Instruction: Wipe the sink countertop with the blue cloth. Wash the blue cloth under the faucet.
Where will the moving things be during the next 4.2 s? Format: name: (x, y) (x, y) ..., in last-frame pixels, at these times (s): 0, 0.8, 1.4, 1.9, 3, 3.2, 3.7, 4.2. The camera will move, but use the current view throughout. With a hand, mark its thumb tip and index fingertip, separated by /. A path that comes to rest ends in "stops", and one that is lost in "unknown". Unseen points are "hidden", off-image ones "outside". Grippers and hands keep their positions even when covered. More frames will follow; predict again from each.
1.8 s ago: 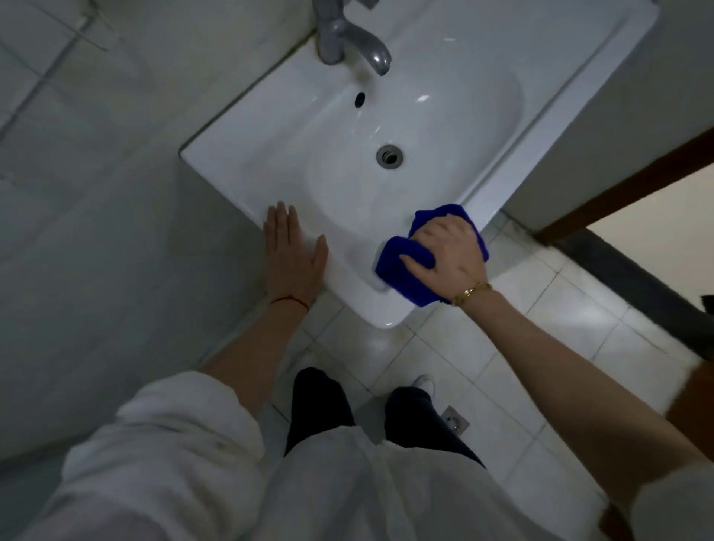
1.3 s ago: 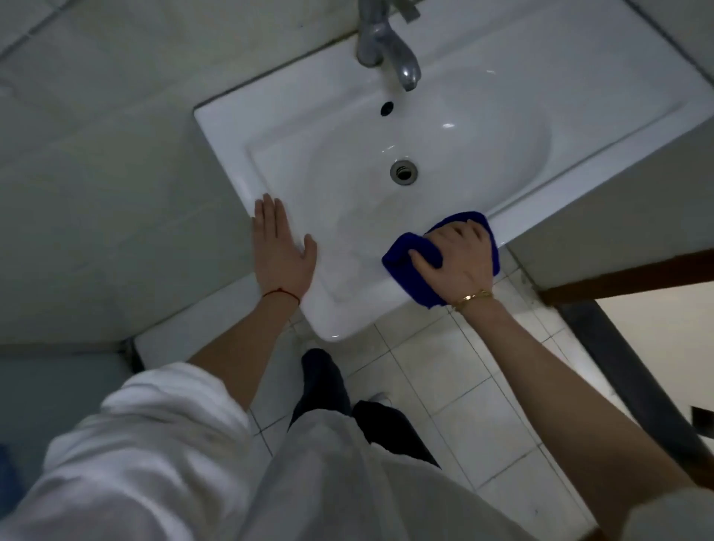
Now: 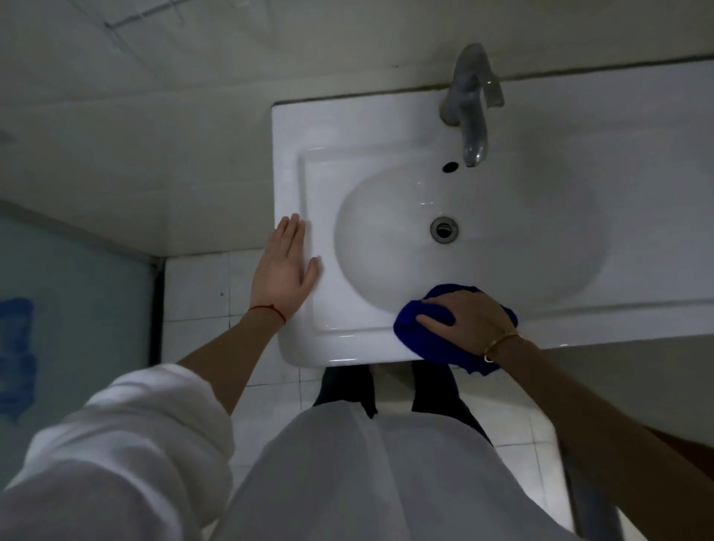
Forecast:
blue cloth: (448, 328) (531, 282) (492, 205) (487, 201) (469, 193) (465, 194) (460, 193) (455, 185)
left hand: (315, 256)/(297, 224) (412, 259)/(400, 239) (483, 111)/(482, 106) (480, 106)/(480, 107) (448, 173)/(440, 170) (461, 168)/(452, 186) (440, 173)/(444, 175) (442, 164)/(449, 178)
right hand: (421, 315)/(422, 303) (500, 269)/(506, 255) (469, 199)/(486, 191) (466, 193)/(482, 185) (450, 191)/(468, 189) (449, 197)/(463, 192) (479, 168)/(466, 163) (456, 173)/(460, 190)

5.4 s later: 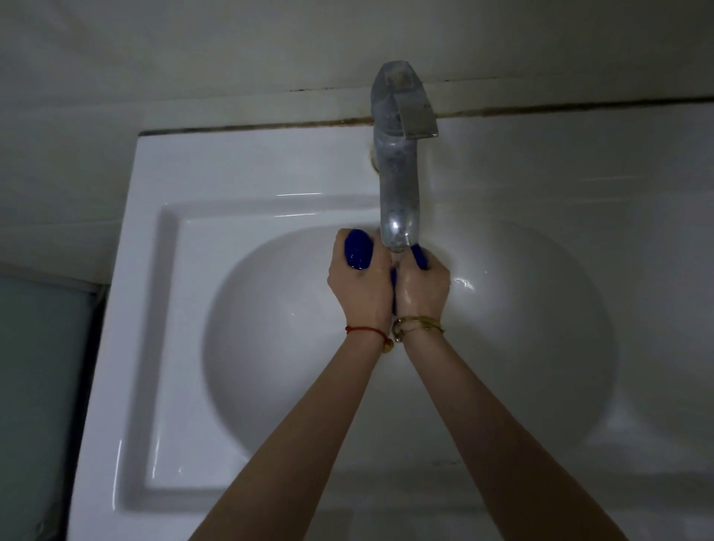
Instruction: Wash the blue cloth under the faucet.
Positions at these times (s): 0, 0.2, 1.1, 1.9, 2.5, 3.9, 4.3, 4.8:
blue cloth: (390, 265) (390, 262) (393, 264) (398, 270) (398, 270) (392, 267) (399, 280) (407, 275)
left hand: (378, 243)/(375, 252) (373, 245)/(373, 258) (379, 244)/(379, 264) (395, 244)/(393, 257) (371, 236)/(382, 249) (372, 252)/(368, 269) (366, 238)/(380, 252) (416, 243)/(402, 240)
right hand: (401, 249)/(400, 270) (407, 252)/(402, 270) (404, 252)/(406, 271) (413, 230)/(402, 268) (423, 236)/(410, 260) (409, 251)/(404, 272) (407, 248)/(411, 261) (427, 211)/(400, 238)

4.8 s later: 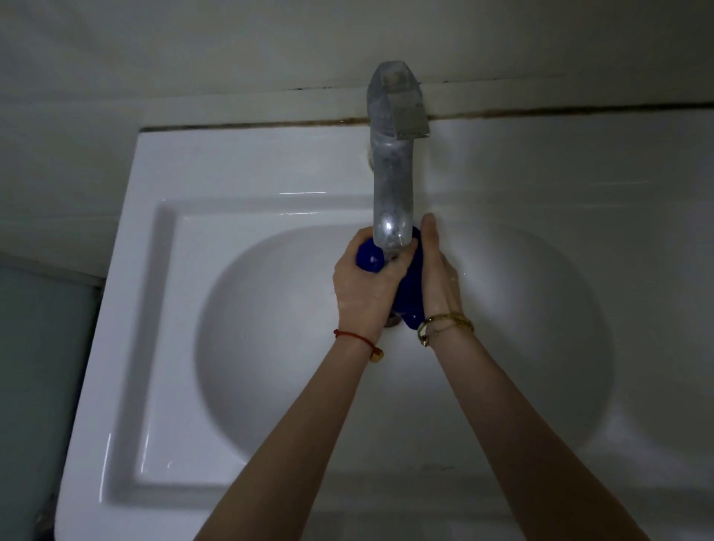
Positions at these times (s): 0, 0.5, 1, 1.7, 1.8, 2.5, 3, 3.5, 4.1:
left hand: (412, 244)/(397, 241) (388, 252)/(379, 258) (380, 260)/(366, 277) (387, 249)/(380, 238) (389, 252)/(383, 245) (373, 255)/(373, 266) (384, 251)/(375, 239) (392, 250)/(385, 256) (371, 245)/(370, 269)
right hand: (422, 212)/(396, 239) (401, 246)/(396, 266) (393, 252)/(407, 252) (406, 246)/(406, 236) (400, 248)/(395, 251) (407, 254)/(399, 269) (408, 229)/(396, 242) (400, 248)/(400, 272) (404, 249)/(399, 282)

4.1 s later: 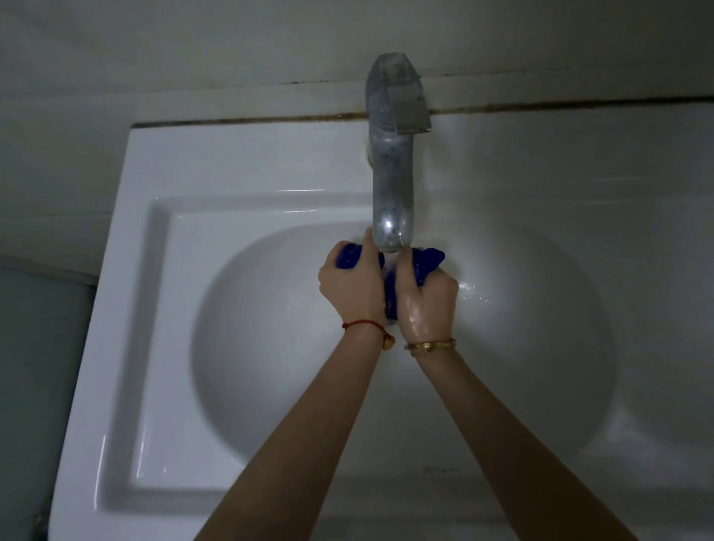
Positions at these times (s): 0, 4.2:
blue cloth: (390, 272) (380, 290)
left hand: (370, 244)/(370, 268) (355, 252)/(356, 266)
right hand: (404, 247)/(399, 281) (397, 263)/(426, 229)

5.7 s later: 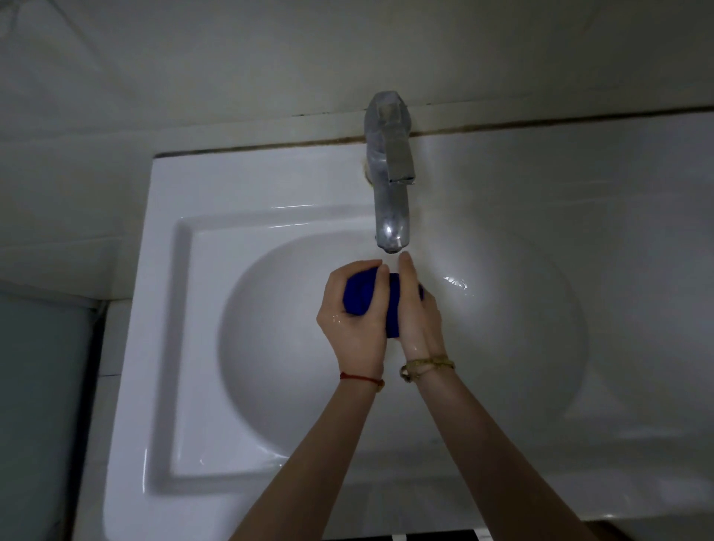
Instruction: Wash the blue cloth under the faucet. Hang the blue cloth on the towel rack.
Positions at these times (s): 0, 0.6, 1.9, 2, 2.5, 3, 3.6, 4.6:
blue cloth: (385, 298) (377, 298) (373, 337) (355, 355) outside outside outside hidden
left hand: (380, 272)/(376, 267) (363, 284)/(360, 305) (360, 305)/(354, 300) (334, 322)/(333, 317) outside/(61, 532) outside outside unknown
right hand: (398, 250)/(376, 282) (387, 286)/(387, 316) (369, 310)/(372, 309) (353, 335)/(358, 321) outside/(88, 527) outside outside unknown

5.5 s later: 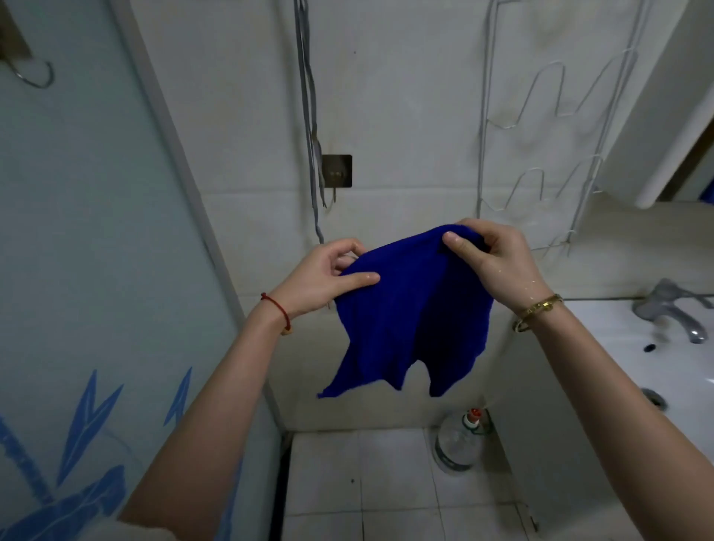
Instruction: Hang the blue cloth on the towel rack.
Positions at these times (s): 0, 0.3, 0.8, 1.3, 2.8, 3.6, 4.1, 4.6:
blue cloth: (413, 307) (412, 296) (389, 303) (375, 265) outside outside outside outside
left hand: (375, 273)/(372, 266) (357, 224)/(357, 216) (376, 188)/(379, 177) (328, 113)/(329, 97) outside unknown
right hand: (447, 233)/(439, 243) (461, 242)/(465, 248) (436, 246)/(432, 241) (473, 240)/(470, 247) outside unknown

